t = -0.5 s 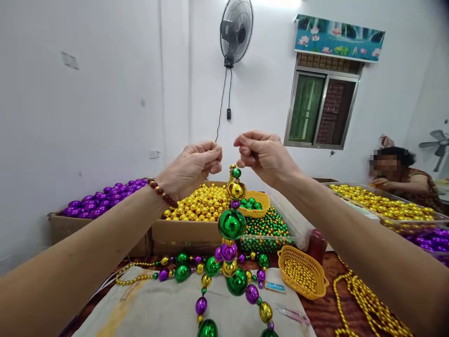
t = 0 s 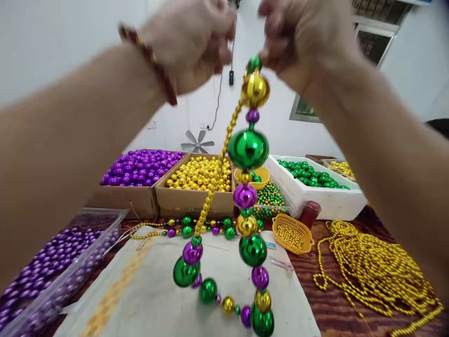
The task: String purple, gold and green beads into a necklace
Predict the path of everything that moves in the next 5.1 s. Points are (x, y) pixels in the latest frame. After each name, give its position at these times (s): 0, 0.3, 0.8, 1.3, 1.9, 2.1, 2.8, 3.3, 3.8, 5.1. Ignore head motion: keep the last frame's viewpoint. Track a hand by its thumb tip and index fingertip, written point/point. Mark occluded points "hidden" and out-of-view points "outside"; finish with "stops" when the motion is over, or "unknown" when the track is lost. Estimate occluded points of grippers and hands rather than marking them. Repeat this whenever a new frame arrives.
purple, gold and green bead necklace: (244, 201) (226, 221) (223, 223) (226, 214) (235, 200) (229, 194) (271, 201) (290, 194) (242, 208) (226, 255)
left hand: (232, 28)/(223, 21) (218, 82)/(213, 87) (204, 97)/(202, 110) (239, 159)/(262, 172) (265, 134)/(265, 130) (274, 102)/(271, 98) (329, 73)/(307, 57) (321, 53)/(300, 65) (299, 115)/(286, 108) (223, 186)/(220, 186)

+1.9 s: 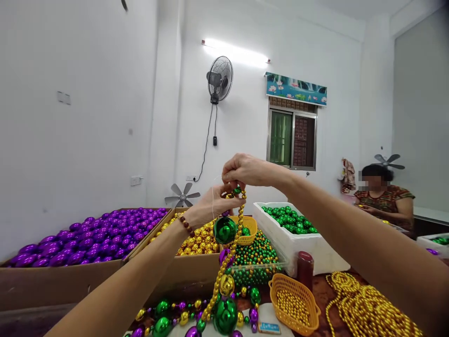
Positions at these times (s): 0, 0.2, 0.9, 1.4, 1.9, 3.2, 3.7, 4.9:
purple, gold and green bead necklace: (226, 262) (221, 257) (255, 259) (269, 251) (233, 270) outside outside outside
left hand: (244, 201)/(244, 196) (246, 183)/(244, 177) (270, 171)/(259, 161) (264, 161)/(256, 163) (264, 187)/(255, 181) (214, 247)/(212, 247) (212, 252)/(208, 254) (216, 288)/(213, 292)
right hand: (228, 182)/(229, 187) (227, 164)/(228, 169) (244, 149)/(244, 152) (247, 144)/(248, 148) (243, 174)/(244, 177) (208, 234)/(207, 238) (210, 238)/(211, 240) (216, 314)/(208, 312)

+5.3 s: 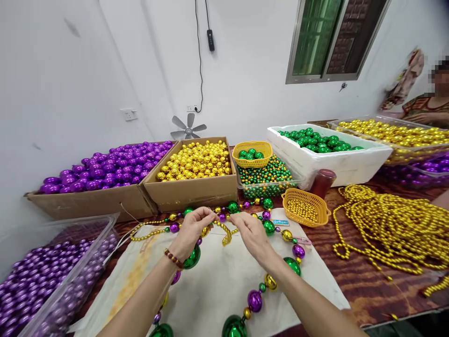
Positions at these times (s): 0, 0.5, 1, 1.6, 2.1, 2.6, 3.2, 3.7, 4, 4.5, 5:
purple, gold and green bead necklace: (232, 271) (229, 277) (228, 270) (229, 260) (232, 259) (230, 262) (231, 259) (227, 266) (227, 267) (228, 270) (229, 257)
left hand: (217, 214)/(216, 219) (216, 222)/(215, 227) (217, 214)/(216, 216) (222, 214)/(218, 216) (224, 219)/(220, 217) (223, 213)/(220, 216) (220, 210)/(216, 212) (222, 214)/(218, 215) (224, 220)/(221, 222) (224, 224)/(220, 225) (217, 220)/(215, 222)
right hand: (233, 220)/(226, 229) (223, 216)/(223, 220) (226, 217)/(226, 221) (222, 209)/(221, 216) (230, 226)/(231, 231) (225, 216)/(223, 217) (242, 207)/(242, 209) (233, 224)/(233, 226) (233, 224)/(231, 226) (230, 224)/(230, 224) (212, 203)/(210, 205)

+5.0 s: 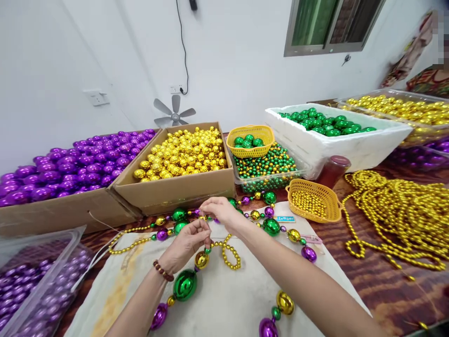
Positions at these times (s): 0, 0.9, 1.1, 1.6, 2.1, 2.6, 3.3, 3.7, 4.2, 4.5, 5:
purple, gold and green bead necklace: (230, 281) (226, 287) (226, 287) (228, 287) (226, 286) (224, 302) (228, 300) (240, 280) (239, 280) (235, 295) (234, 297)
pink thread snips: (313, 239) (313, 239) (313, 239) (313, 239) (313, 239) (313, 239) (313, 239) (313, 239) (312, 240) (312, 241) (319, 231)
left hand: (211, 231)/(209, 234) (204, 234)/(199, 236) (203, 233)/(198, 235) (201, 234)/(201, 235) (195, 231)/(193, 232) (204, 227)/(200, 232) (208, 233)/(204, 235) (211, 224)/(205, 227) (217, 224)/(211, 226) (218, 225)/(212, 229) (220, 225)/(215, 229)
right hand: (205, 209)/(203, 211) (210, 236)/(209, 241) (210, 236)/(202, 237) (203, 233)/(202, 237) (228, 225)/(227, 226) (223, 240)/(223, 243) (212, 212)/(212, 214) (289, 210)/(287, 213) (304, 235)/(307, 234) (314, 240)/(315, 243) (317, 230)/(316, 233)

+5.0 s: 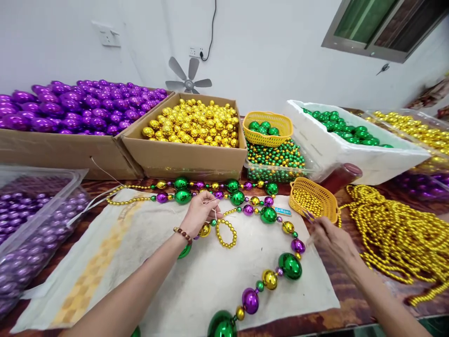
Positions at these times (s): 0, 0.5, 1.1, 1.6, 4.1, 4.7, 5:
pink thread snips: (312, 225) (245, 217) (231, 222) (233, 224) hidden (301, 230) (301, 230)
blue lighter: (283, 212) (283, 212) (283, 212) (283, 212) (279, 209) (245, 215) (234, 220)
left hand: (222, 199)/(215, 202) (224, 201)/(219, 204) (224, 204)/(220, 206) (227, 205)/(223, 206) (173, 265)/(174, 253) (211, 235)/(210, 227) (203, 235)/(203, 220)
right hand: (310, 224)/(307, 226) (244, 218)/(236, 219) (235, 226)/(233, 231) (232, 227)/(227, 227) (280, 210)/(280, 210) (245, 219)/(244, 221) (225, 224)/(224, 227)

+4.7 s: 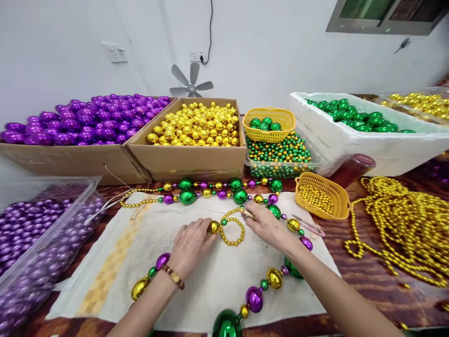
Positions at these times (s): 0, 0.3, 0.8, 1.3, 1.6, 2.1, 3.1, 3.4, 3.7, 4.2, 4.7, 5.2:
purple, gold and green bead necklace: (226, 262) (222, 264) (217, 252) (211, 219) (209, 216) (208, 214) stops
blue lighter: (247, 213) (233, 218) (205, 198) (197, 179) (199, 178) (193, 181) (195, 179) (195, 178) (195, 178) (196, 180) stops
left hand: (214, 233)/(213, 226) (204, 233)/(204, 218) (201, 215)/(196, 196) (191, 193)/(189, 181) (190, 192)/(188, 182) (190, 192)/(192, 183) stops
right hand: (247, 217)/(246, 219) (226, 222)/(225, 225) (198, 199)/(202, 205) (197, 184)/(195, 185) (194, 188)/(200, 185) (196, 170)/(197, 191) (199, 174)/(201, 188) (196, 172)/(202, 190) (198, 172)/(202, 188) (200, 177)/(201, 187) stops

